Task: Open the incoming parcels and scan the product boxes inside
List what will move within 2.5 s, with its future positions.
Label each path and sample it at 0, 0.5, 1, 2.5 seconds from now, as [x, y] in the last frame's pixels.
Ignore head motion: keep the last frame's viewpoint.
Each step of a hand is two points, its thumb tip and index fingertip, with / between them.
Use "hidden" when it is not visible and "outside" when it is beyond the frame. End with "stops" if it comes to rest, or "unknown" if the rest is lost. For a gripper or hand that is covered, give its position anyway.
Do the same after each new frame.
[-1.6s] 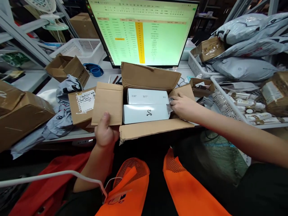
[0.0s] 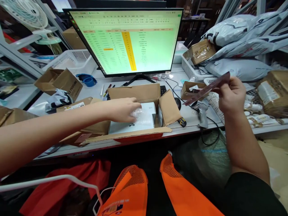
silver foil sachet: [208, 89] [201, 100] [178, 72] [121, 68]
white printed sachet: hidden hidden [136, 75] [102, 83]
small item in clear bubble wrap: [142, 114] [123, 109] stops
left hand: [138, 118]/[140, 109] [161, 117]/[158, 120] [117, 61]/[123, 59] [129, 86]/[130, 92]
right hand: [220, 81]/[219, 83] [213, 91]/[210, 91] [196, 57]/[192, 55] [191, 87]/[190, 89]

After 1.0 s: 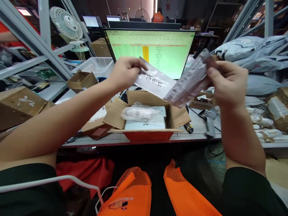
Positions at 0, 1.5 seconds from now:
silver foil sachet: [191, 81] [147, 75]
white printed sachet: [155, 81] [131, 86]
left hand: [142, 70]/[147, 68] [150, 89]/[150, 94]
right hand: [208, 71]/[204, 69] [202, 94]/[200, 97]

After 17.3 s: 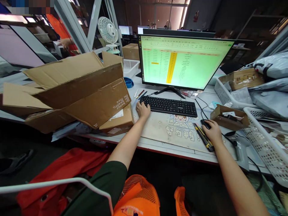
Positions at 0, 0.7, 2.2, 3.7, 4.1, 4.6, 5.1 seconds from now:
brown cardboard parcel box with flaps: [83, 93] [83, 93] hidden [90, 87] [97, 85] [91, 86] [91, 86]

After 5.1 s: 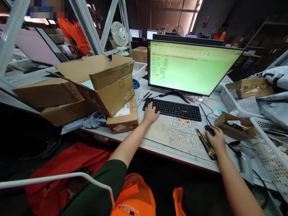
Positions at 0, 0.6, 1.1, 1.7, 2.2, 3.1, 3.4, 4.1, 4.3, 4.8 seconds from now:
right hand: [207, 131]/[208, 127] [207, 131]/[208, 128] [207, 132]/[208, 128] [206, 131]/[207, 127] [204, 132]/[205, 128] [205, 131]/[205, 128] [205, 131]/[205, 127] [188, 121]/[188, 115] [186, 118]/[188, 113] [176, 110]/[179, 107]

